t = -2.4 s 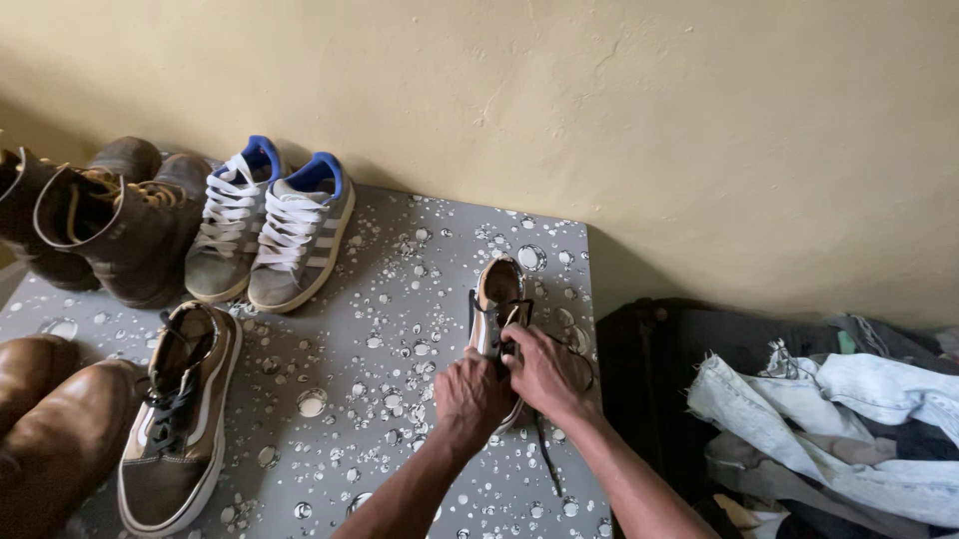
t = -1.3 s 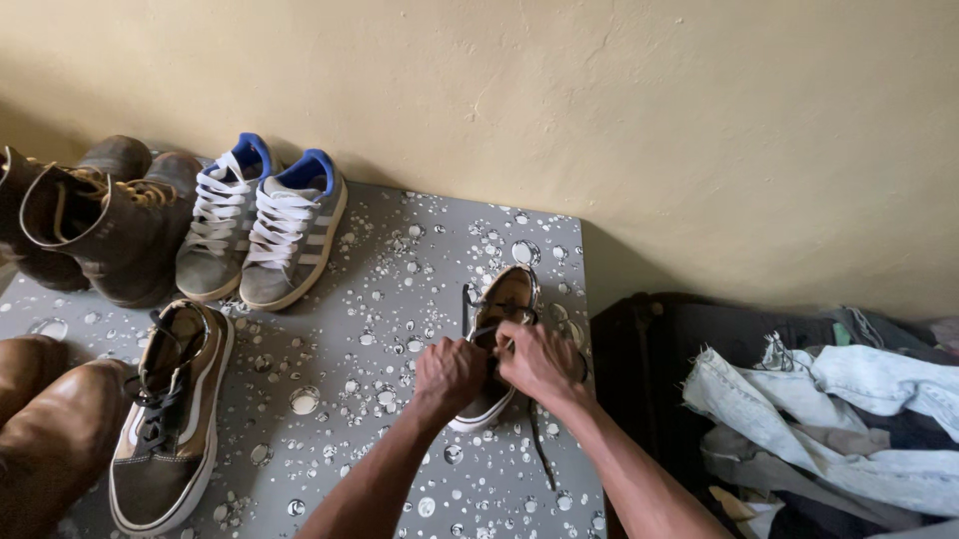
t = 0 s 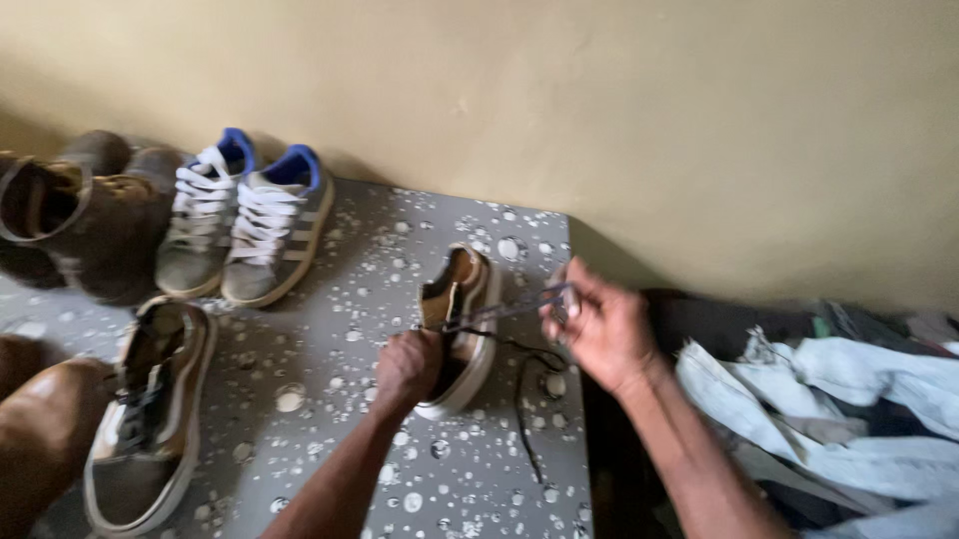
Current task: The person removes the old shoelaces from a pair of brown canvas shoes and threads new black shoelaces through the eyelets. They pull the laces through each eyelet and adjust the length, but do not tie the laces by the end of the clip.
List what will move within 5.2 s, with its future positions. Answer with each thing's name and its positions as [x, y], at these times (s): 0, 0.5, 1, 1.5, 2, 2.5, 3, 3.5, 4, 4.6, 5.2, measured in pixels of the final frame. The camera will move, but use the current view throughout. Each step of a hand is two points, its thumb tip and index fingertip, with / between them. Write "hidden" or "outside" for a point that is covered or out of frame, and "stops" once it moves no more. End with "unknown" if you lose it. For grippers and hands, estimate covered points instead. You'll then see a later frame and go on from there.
brown canvas sneaker: [457, 329] [447, 320] [471, 323] [468, 318] [484, 321] [536, 319] [513, 291] [460, 294] [471, 295] [477, 293] [466, 294]
black shoelace: [502, 322] [532, 311] [517, 361] [511, 406] [517, 407] [518, 406] [518, 384] [457, 294] [467, 295] [509, 246] [497, 252]
left hand: [435, 340]/[426, 353] [427, 342]/[424, 353] [468, 331]/[456, 361] [502, 397]/[438, 338] [491, 403]/[463, 351] [493, 403]/[482, 326] [480, 380]/[458, 309] [450, 360]/[410, 312] [440, 352]/[418, 302] [453, 349]/[421, 305] [467, 363]/[418, 303]
right hand: [576, 269]/[577, 295] [821, 157]/[800, 204] [531, 349]/[528, 325] [481, 342]/[481, 333] [473, 353]/[500, 349] [493, 336]/[537, 358] [482, 321]/[510, 331] [480, 264]/[511, 295] [517, 298]/[556, 319] [588, 189]/[564, 208] [547, 230]/[521, 229]

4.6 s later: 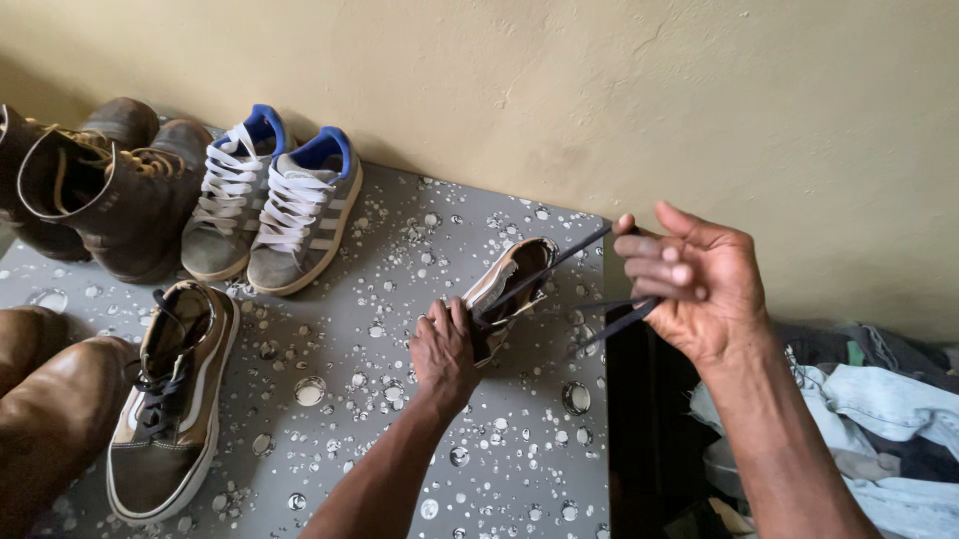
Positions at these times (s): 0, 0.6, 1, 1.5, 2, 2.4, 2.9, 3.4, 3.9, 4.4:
brown canvas sneaker: [505, 298] [495, 300] [494, 298] [480, 317] [474, 318] [489, 345] stops
black shoelace: [562, 262] [551, 269] [556, 264] [488, 298] [462, 304] [446, 331] [467, 348] [495, 348] [485, 342] [492, 350]
left hand: [478, 355]/[447, 307] [493, 373]/[446, 307] [511, 311]/[503, 305] [467, 281]/[466, 282] [446, 276]/[442, 287] [347, 240]/[371, 250] [353, 263]/[336, 247] [323, 224]/[319, 217] [456, 284]/[453, 233] [482, 413]/[497, 332]
right hand: [658, 208]/[627, 225] [611, 250]/[578, 245] [591, 265]/[562, 251] [537, 316]/[523, 293] [507, 321]/[495, 314] [516, 341]/[506, 336] [583, 259]/[576, 248] [756, 199]/[767, 192] [510, 353]/[505, 346] [500, 363]/[502, 358]

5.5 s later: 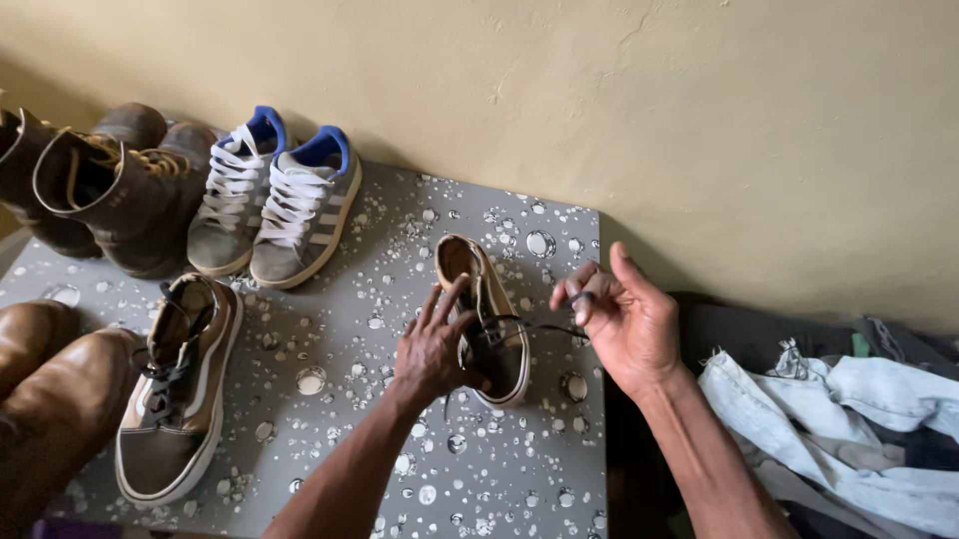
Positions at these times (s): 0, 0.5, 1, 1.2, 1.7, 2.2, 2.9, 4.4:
black shoelace: [524, 323] [562, 303] [578, 325] [562, 337] [578, 341] [576, 345] [551, 348] [559, 351]
left hand: [482, 396]/[480, 321] [490, 391]/[489, 316] [494, 391]/[495, 318] [497, 393]/[496, 315] [493, 391]/[500, 314] [493, 389]/[500, 321] [493, 394]/[502, 327] [478, 372]/[494, 352]
right hand: [630, 249]/[599, 299] [732, 235]/[628, 250] [685, 249]/[677, 298] [617, 301]/[624, 319] [508, 353]/[513, 328] [515, 336]/[506, 338] [569, 335]/[571, 330] [495, 368]/[493, 374]

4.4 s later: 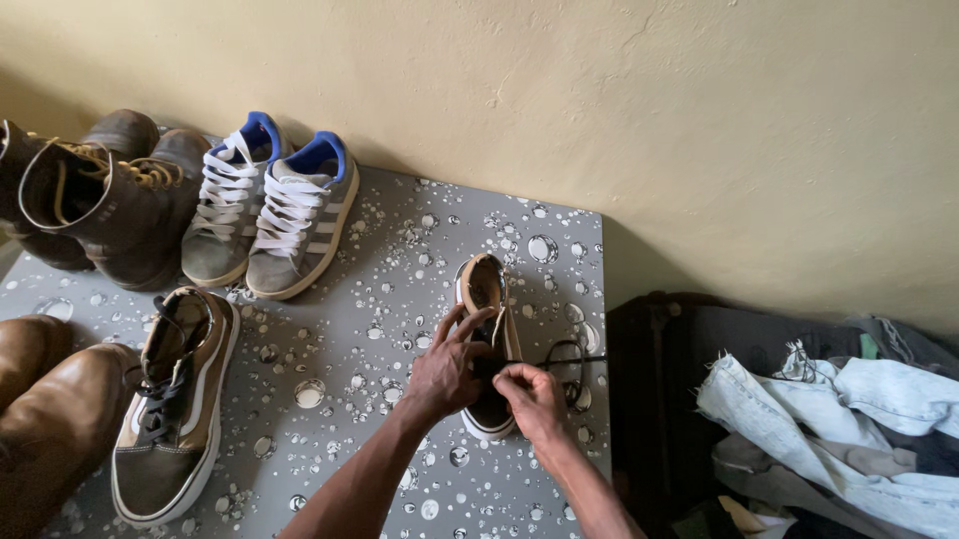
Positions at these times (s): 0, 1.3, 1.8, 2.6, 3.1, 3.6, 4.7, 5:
brown canvas sneaker: [485, 341] [490, 331] [485, 329] [483, 325] [483, 327] [485, 327] [496, 324] [504, 330]
black shoelace: [560, 359] [558, 336] [700, 410] [510, 337] [444, 354] [437, 344] [482, 363] [539, 304]
left hand: [478, 383]/[494, 361] [487, 370]/[496, 343] [485, 373]/[491, 342] [449, 349]/[456, 341] [320, 297]/[299, 283] [467, 407]/[475, 382] [483, 402]/[453, 316] [482, 406]/[449, 309]
right hand: [496, 378]/[494, 384] [699, 299]/[625, 292] outside [508, 378]/[496, 351] [499, 361]/[493, 350] [491, 361]/[492, 352] [487, 347]/[502, 360] [612, 203]/[623, 224]

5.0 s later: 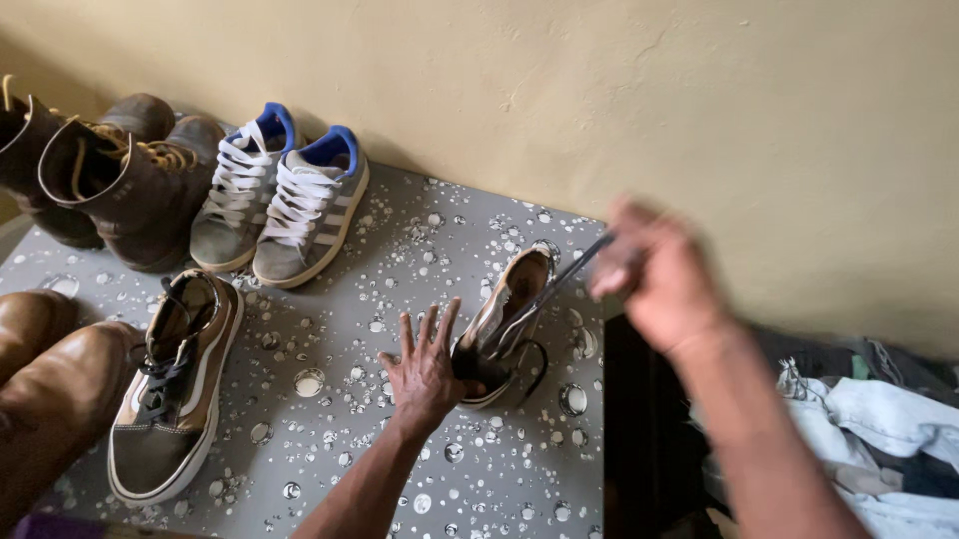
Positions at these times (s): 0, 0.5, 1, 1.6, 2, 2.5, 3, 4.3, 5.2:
brown canvas sneaker: [503, 325] [503, 329] [523, 346] [515, 345] [521, 338] [519, 334] [528, 340] [527, 345] [534, 356]
black shoelace: [542, 299] [742, 182] [733, 152] [542, 299] [548, 298] [535, 300] [557, 309] [551, 319] [817, 268]
left hand: [479, 398]/[452, 302] [474, 400]/[450, 305] [476, 389]/[465, 339] [482, 392]/[474, 335] [482, 392]/[472, 333] [481, 389]/[473, 333] [476, 385]/[476, 333] [476, 383]/[476, 334] [467, 379]/[468, 341]
right hand: [619, 205]/[628, 226] outside [934, 22]/[925, 45] [553, 288]/[552, 278] [552, 351]/[515, 341] [526, 350]/[534, 360] [519, 357]/[529, 348] [532, 354]/[522, 354] [943, 168]/outside

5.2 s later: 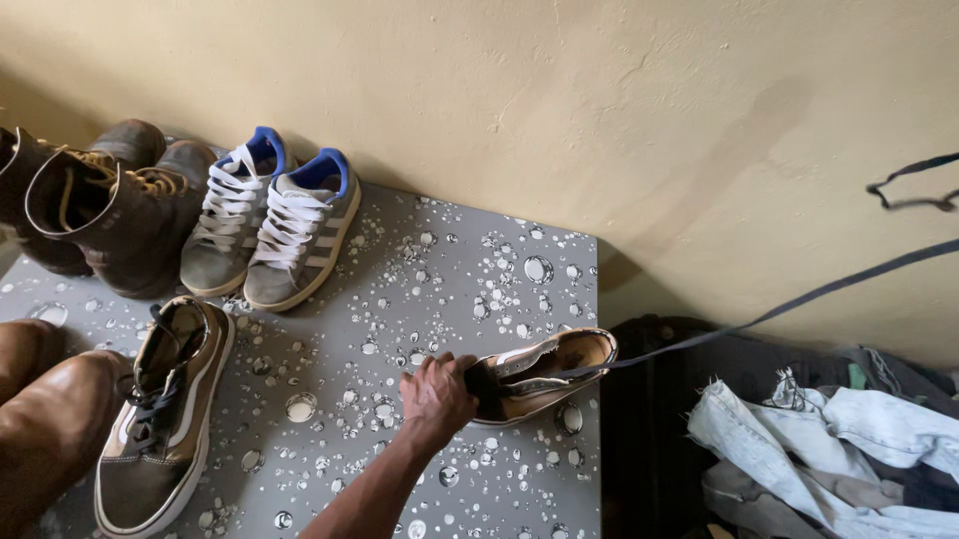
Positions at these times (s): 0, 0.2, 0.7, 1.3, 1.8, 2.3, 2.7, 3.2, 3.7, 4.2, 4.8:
brown canvas sneaker: [539, 376] [543, 376] [545, 378] [519, 370] [504, 371] stops
black shoelace: [824, 290] [852, 311] [797, 292] [745, 274] [582, 336] [470, 310] [450, 282] [537, 333] [540, 380] [540, 408] [529, 433]
left hand: [472, 400]/[473, 361] [475, 401]/[475, 362] [476, 403]/[477, 361] [481, 422]/[457, 391] [503, 405]/[468, 360] [451, 312]/[465, 315] [275, 240]/[291, 226] [292, 242]/[298, 247] [537, 351]/[523, 351] [467, 359]/[467, 369] [525, 437]/[538, 427]
right hand: [950, 192]/outside [931, 149]/[949, 137] [926, 118]/[915, 112] [783, 239]/[770, 244] [570, 334]/[562, 339] [553, 325]/[543, 305] [628, 339]/[623, 335] [802, 421]/[798, 418] [546, 407]/[557, 346] [597, 400]/[587, 412] [515, 447]/[516, 378]

